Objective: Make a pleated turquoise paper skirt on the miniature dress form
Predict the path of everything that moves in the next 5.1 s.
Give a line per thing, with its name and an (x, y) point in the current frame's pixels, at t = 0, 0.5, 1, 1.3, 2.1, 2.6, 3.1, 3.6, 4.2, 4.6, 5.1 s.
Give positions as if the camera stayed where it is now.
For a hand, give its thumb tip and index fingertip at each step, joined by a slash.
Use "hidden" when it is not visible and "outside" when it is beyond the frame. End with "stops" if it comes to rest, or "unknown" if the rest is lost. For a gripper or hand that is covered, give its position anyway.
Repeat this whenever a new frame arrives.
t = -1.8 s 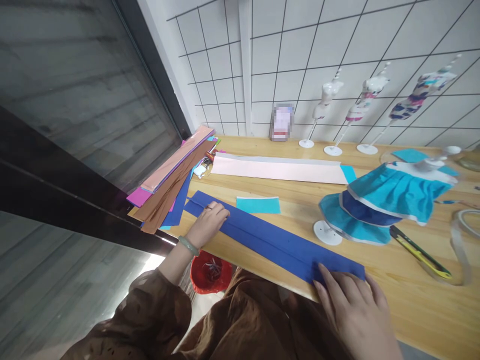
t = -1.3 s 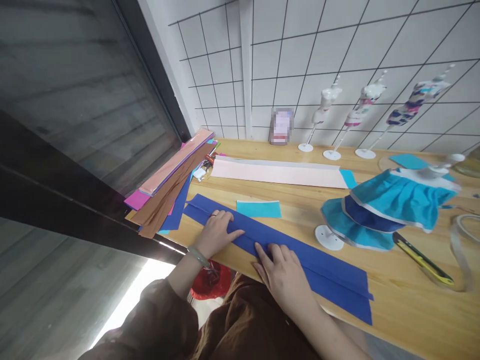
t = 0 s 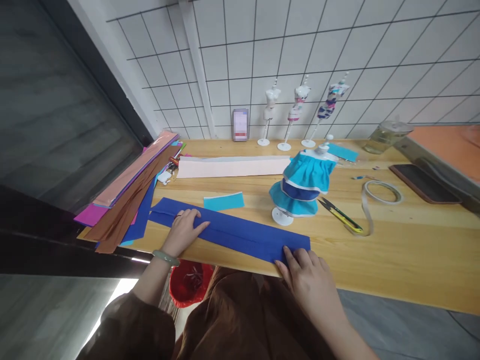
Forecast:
narrow folded dark blue paper strip: (229, 232) (229, 232) (228, 232) (228, 231) (226, 221) (227, 222) (234, 224) (252, 190) (253, 195) stops
miniature dress form with turquoise and blue skirt: (303, 186) (303, 186) (303, 186) (301, 188) (321, 170) (331, 161) stops
small turquoise paper rectangle: (223, 202) (223, 202) (223, 202) (223, 202) (223, 202) (223, 202) (223, 202) (223, 202) (223, 202) (223, 202) (219, 188)
left hand: (207, 222)/(201, 220) (200, 218)/(200, 219) (197, 220)/(202, 214) (209, 228)/(203, 213) (203, 216)/(198, 202) (181, 202)/(187, 197) (170, 200)/(176, 202) (221, 139)/(224, 126) (248, 199)/(251, 199) (254, 196)/(257, 197) (252, 193)/(253, 197)
right hand: (278, 261)/(285, 248) (305, 273)/(309, 258) (313, 273)/(322, 258) (297, 224)/(295, 217) unknown

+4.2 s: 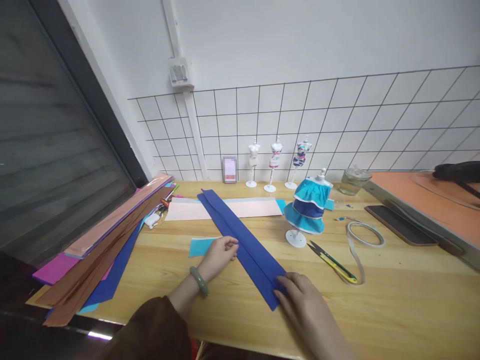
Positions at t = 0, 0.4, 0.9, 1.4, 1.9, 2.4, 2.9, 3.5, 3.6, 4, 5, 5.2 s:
yellow and black scissors: (334, 263) (334, 263) (334, 263) (334, 263) (334, 263) (331, 248) (361, 284) (310, 328) (310, 326) (305, 318) (318, 319) (309, 316)
small turquoise paper rectangle: (204, 247) (204, 247) (207, 232) (213, 228) (214, 235) (214, 238) stops
left hand: (237, 244)/(240, 244) (243, 241)/(247, 242) (241, 237)/(242, 242) (261, 249)/(257, 259) (267, 262)/(261, 260) (264, 259)/(261, 259) (269, 263)/(267, 262) (272, 267)/(267, 266) (272, 267)/(267, 265) (273, 267)/(267, 266) (276, 276)/(272, 277) (277, 277)/(272, 278)
right hand: (280, 289)/(276, 280) (279, 290)/(273, 284) (284, 289)/(278, 293) (280, 291)/(275, 291) (304, 277)/(300, 274) (333, 250)/(336, 259) (355, 270)/(356, 287) (301, 303)/(294, 327) (300, 305)/(294, 331) (287, 297)/(275, 296) (296, 308)/(293, 328) (286, 302)/(279, 298)

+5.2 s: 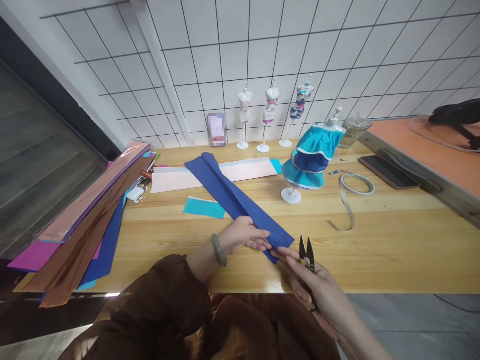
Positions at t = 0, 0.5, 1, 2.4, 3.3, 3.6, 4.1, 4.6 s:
yellow and black scissors: (308, 265) (304, 268) (313, 293) (295, 274) stops
left hand: (275, 235)/(270, 236) (278, 242)/(273, 242) stops
right hand: (287, 257)/(278, 252) (284, 260)/(275, 257) (302, 269)/(294, 286) (285, 253)/(282, 270) stops

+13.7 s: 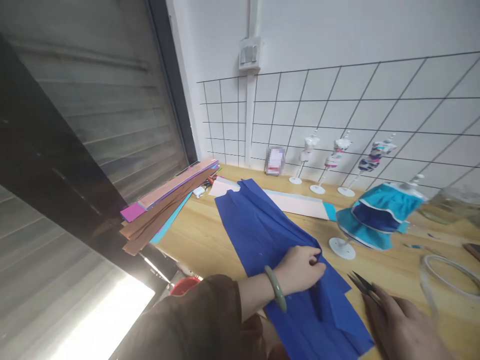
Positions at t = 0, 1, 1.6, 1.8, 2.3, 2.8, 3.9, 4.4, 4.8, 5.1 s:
yellow and black scissors: (369, 291) hidden hidden (396, 314) stops
wide creased dark blue paper sheet: (289, 265) (285, 260) (283, 251) (282, 248) (273, 248) (273, 252) (271, 245) (274, 248) (275, 256) (278, 253)
left hand: (325, 269)/(328, 259) (241, 240)/(246, 236) (251, 258)/(251, 250) (250, 258)/(251, 249) (243, 270)/(245, 258) (273, 258)/(275, 243) (276, 286)/(277, 273) (273, 285)/(278, 288) (268, 300)/(269, 304) (273, 297)/(274, 299)
right hand: (369, 305)/(361, 293) (392, 294)/(377, 278) (372, 311)/(366, 293) (350, 359)/(344, 338) (366, 351)/(353, 337) (367, 356)/(362, 350) (354, 326)/(350, 314) (352, 329)/(346, 319) outside/(342, 347) outside/(347, 337)

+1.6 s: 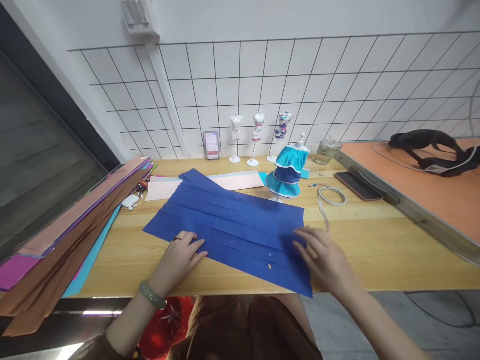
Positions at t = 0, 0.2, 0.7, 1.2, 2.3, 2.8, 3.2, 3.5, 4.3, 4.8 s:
wide creased dark blue paper sheet: (233, 230) (231, 228) (224, 231) (225, 235) (222, 229) (224, 232) (227, 239) (230, 234) (227, 238) (224, 234)
left hand: (206, 251)/(205, 243) (205, 252)/(205, 242) (201, 267)/(200, 254) (225, 241)/(225, 226) (233, 265)/(232, 252) (229, 266)/(234, 266) (227, 283)/(230, 285) (231, 277)/(233, 277) (215, 279)/(217, 281) (210, 272)/(208, 281)
right hand: (298, 245)/(293, 234) (292, 289)/(286, 275) (299, 276)/(292, 270) (301, 278)/(298, 276) (291, 262)/(287, 254) (290, 265)/(285, 260) (295, 288)/(287, 282) (300, 284)/(289, 271) (307, 281)/(303, 276) (309, 271)/(306, 273)

